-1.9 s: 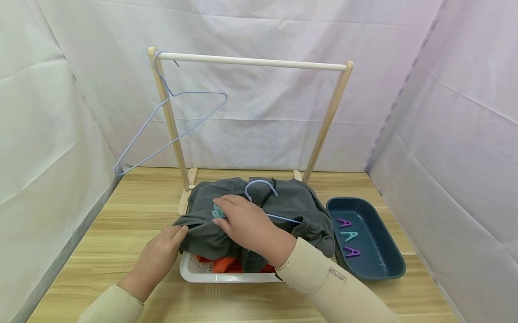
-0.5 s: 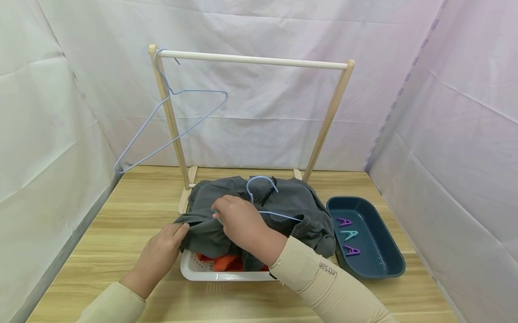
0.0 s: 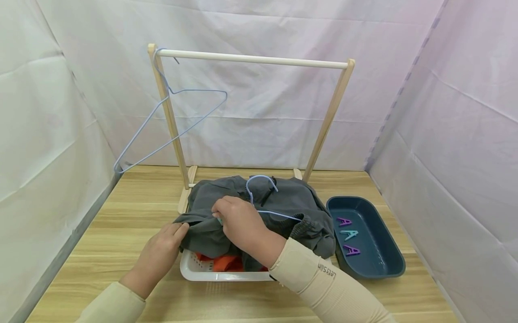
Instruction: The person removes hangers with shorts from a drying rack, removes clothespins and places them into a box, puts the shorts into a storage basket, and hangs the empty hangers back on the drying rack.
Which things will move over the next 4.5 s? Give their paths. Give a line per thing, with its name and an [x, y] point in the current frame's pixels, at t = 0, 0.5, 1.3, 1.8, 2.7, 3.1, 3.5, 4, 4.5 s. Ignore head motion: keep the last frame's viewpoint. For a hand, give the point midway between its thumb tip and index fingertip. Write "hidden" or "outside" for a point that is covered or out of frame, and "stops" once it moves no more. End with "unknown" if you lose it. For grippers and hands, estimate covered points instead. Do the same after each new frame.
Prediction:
teal clothespin: [219, 218] [219, 218] [224, 213] [230, 207] [257, 206] [279, 203] [292, 202] [315, 202] [330, 203]
right hand: [212, 216] [212, 215] [218, 209] [226, 210] [257, 209] [279, 206] [293, 205] [315, 202] [329, 206]

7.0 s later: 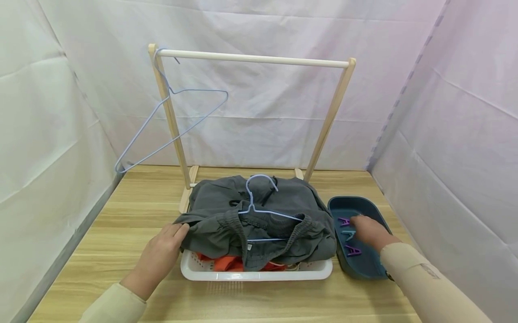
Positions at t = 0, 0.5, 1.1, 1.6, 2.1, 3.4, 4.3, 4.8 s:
right hand: [355, 234] [353, 235] [352, 239] [353, 241] [351, 241] [353, 243] [352, 245] [352, 233]

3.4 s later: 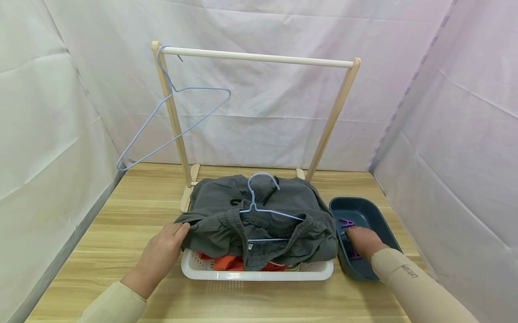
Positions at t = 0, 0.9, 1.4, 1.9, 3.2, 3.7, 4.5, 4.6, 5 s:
right hand: [354, 244] [353, 246] [353, 234] [357, 218] [330, 215] [307, 221] [295, 226] stops

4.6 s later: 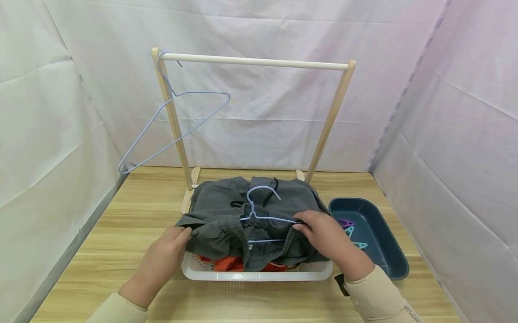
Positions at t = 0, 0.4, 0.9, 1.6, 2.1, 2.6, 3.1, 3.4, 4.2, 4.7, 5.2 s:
light blue wire hanger: [254, 222] [254, 221] [255, 221] [254, 221] [256, 220] [267, 210] [279, 206] [284, 204] [292, 201] [298, 199] [306, 199]
dark gray shorts: [258, 225] [258, 225] [257, 225] [257, 225] [257, 224] [258, 221] [259, 219] [260, 220] [262, 218] stops
left hand: [186, 237] [190, 233] [214, 223] [232, 223] [235, 221] [231, 208] [227, 203] [221, 201] [207, 198] [198, 196] [192, 195]
right hand: [294, 226] [294, 226] [293, 227] [290, 227] [294, 226] [305, 216] [315, 212] [319, 212] [326, 211] [332, 212] [339, 212]

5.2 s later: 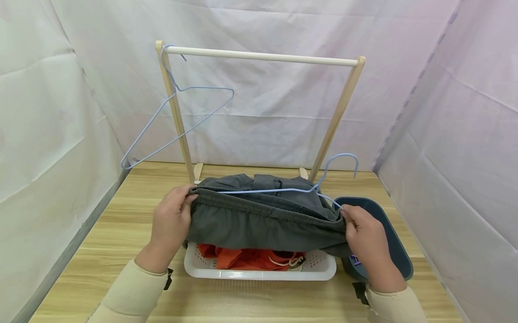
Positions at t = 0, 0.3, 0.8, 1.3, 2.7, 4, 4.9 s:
light blue wire hanger: [310, 199] [311, 199] [311, 194] [307, 193] [297, 201] [287, 205] [280, 209]
left hand: [195, 193] [193, 193] [196, 200] [206, 214] [212, 242] [211, 230] [214, 209]
right hand: [343, 213] [346, 213] [347, 211] [345, 209] [334, 215] [326, 215] [321, 217]

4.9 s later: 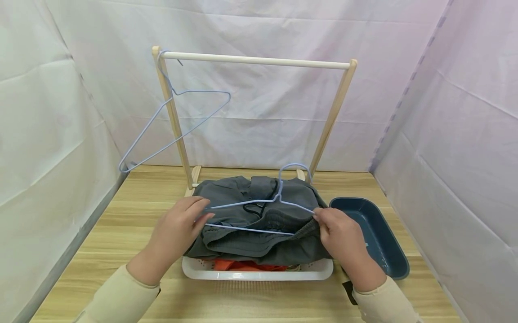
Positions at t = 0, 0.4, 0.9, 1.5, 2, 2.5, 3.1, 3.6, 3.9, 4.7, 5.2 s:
light blue wire hanger: [276, 209] [274, 209] [267, 208] [259, 209] [250, 207] [238, 204] [227, 200] [220, 192] [217, 190] [215, 182] [223, 182]
left hand: [211, 209] [208, 209] [197, 209] [189, 208] [177, 207] [167, 204] [155, 202] [148, 201] [148, 200] [150, 198] [159, 199]
right hand: [317, 216] [315, 216] [308, 216] [305, 221] [308, 222] [311, 225] [316, 231] [315, 239] [311, 237] [275, 233] [262, 240]

